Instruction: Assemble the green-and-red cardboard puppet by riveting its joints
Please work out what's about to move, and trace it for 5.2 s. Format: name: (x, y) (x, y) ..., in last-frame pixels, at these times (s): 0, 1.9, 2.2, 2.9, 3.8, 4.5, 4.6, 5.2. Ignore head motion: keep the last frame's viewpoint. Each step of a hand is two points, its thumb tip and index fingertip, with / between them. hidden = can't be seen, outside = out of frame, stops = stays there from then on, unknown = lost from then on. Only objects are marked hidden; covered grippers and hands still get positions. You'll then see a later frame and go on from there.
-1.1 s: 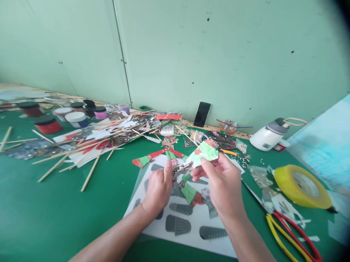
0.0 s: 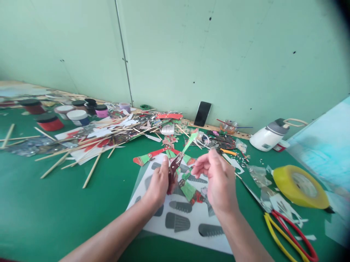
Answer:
metal hole punch pliers: (173, 169) (165, 180) (162, 172) (180, 178) (137, 171) (124, 174) stops
green-and-red puppet leg piece: (188, 144) (184, 153) (179, 151) (198, 154) (203, 156) (202, 163) (199, 164) (189, 158)
left hand: (170, 158)/(173, 182) (161, 188)/(166, 192) unknown
right hand: (210, 151)/(199, 164) (152, 178)/(153, 189) (153, 174)/(154, 187) (193, 159)/(188, 160) (205, 159)/(210, 169) (204, 167)/(204, 174) (201, 169)/(200, 174) (199, 165)/(197, 170)

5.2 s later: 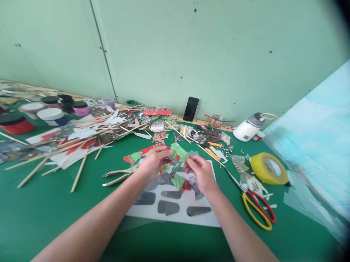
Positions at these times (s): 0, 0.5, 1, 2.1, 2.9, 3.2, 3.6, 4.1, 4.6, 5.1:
green-and-red puppet leg piece: (178, 154) (159, 152) (155, 154) (169, 166) (167, 158) (164, 154) (170, 158) (172, 160) (171, 161) (172, 167)
green-and-red puppet torso piece: (165, 167) (165, 167) (160, 170) (185, 158) (179, 141) (173, 134) (178, 141) (179, 139) (179, 141) (178, 144)
left hand: (174, 151)/(173, 153) (163, 147)/(162, 149) (163, 143)/(162, 146) (177, 162)/(176, 163) (173, 150)/(171, 149) (169, 145)/(166, 144) (174, 148)/(172, 149) (174, 149)/(173, 150) (174, 150)/(174, 152) (175, 155)/(175, 156)
right hand: (188, 160)/(186, 164) (169, 153)/(170, 160) (167, 167)/(170, 165) (192, 150)/(191, 149) (217, 138)/(212, 141) (237, 143)/(237, 142) (219, 147)/(220, 145) (226, 155)/(222, 158) (208, 145)/(205, 142) (178, 154)/(173, 150)

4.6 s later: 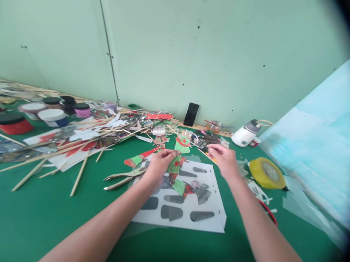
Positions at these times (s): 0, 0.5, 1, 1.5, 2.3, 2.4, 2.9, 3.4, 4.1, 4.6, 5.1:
green-and-red puppet leg piece: (175, 164) (176, 170) (176, 171) (177, 170) stops
left hand: (179, 153)/(178, 155) (179, 158)/(179, 160) (180, 158)/(180, 159) (183, 160)/(183, 162) (183, 161)/(182, 161) (183, 161)/(182, 161) (182, 160)/(182, 160) (180, 162)/(182, 159) (180, 161)/(184, 156) (182, 156)/(182, 160) (182, 155)/(181, 158)
right hand: (211, 148)/(207, 146) (182, 157)/(177, 153) (183, 158)/(179, 155) (186, 159)/(185, 159) (186, 161)/(186, 161) (185, 160)/(185, 161) (185, 160)/(185, 160) (184, 160)/(186, 161) (184, 159)/(185, 159) (181, 161)/(182, 163) (182, 159)/(190, 159)

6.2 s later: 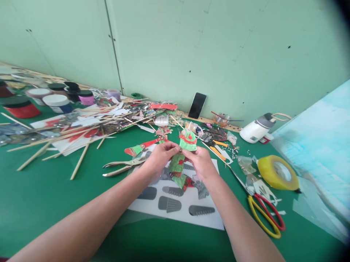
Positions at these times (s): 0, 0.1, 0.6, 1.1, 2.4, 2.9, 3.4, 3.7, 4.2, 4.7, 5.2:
left hand: (183, 147)/(181, 150) (184, 148)/(181, 151) (185, 150)/(185, 152) (185, 150)/(181, 153) (183, 149)/(178, 149) (182, 150)/(178, 150) (185, 152)/(179, 152) (185, 152)/(179, 152) (184, 151)/(181, 152) (186, 151)/(183, 152) (183, 154)/(179, 158)

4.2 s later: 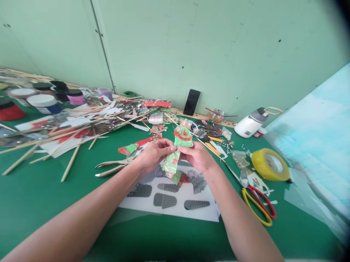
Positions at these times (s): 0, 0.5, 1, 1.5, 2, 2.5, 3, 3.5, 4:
green-and-red puppet leg piece: (171, 163) (172, 163) (174, 167) (174, 166) (168, 157) (159, 151) (156, 151) (157, 155) (160, 158)
green-and-red puppet torso piece: (183, 137) (182, 138) (180, 140) (181, 139) (177, 135) (165, 127) (160, 124) (165, 132) (167, 133)
green-and-red puppet leg piece: (177, 178) (177, 178) (177, 178) (177, 178) (177, 178) (177, 178) (175, 175) (175, 167) (176, 152)
left hand: (177, 148)/(174, 149) (179, 148)/(177, 149) (177, 151)/(173, 155) (177, 150)/(173, 154) (176, 144)/(172, 146) (170, 136)/(168, 140) (165, 134)/(163, 136) (168, 139)/(166, 143) (172, 140)/(171, 146)
right hand: (180, 149)/(178, 146) (177, 149)/(177, 146) (175, 150)/(175, 148) (176, 149)/(176, 147) (178, 144)/(181, 148) (192, 137)/(192, 141) (176, 179)/(182, 173) (175, 169)/(182, 166) (176, 150)/(185, 154)

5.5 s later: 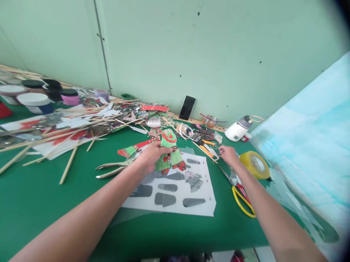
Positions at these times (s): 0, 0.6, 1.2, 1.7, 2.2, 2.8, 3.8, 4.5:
right hand: (222, 152)/(218, 150) (180, 145)/(176, 144) (179, 150)/(175, 148) (178, 148)/(177, 149) (178, 150)/(177, 150) (177, 151)/(175, 154) (177, 150)/(181, 151) (181, 150)/(182, 153)

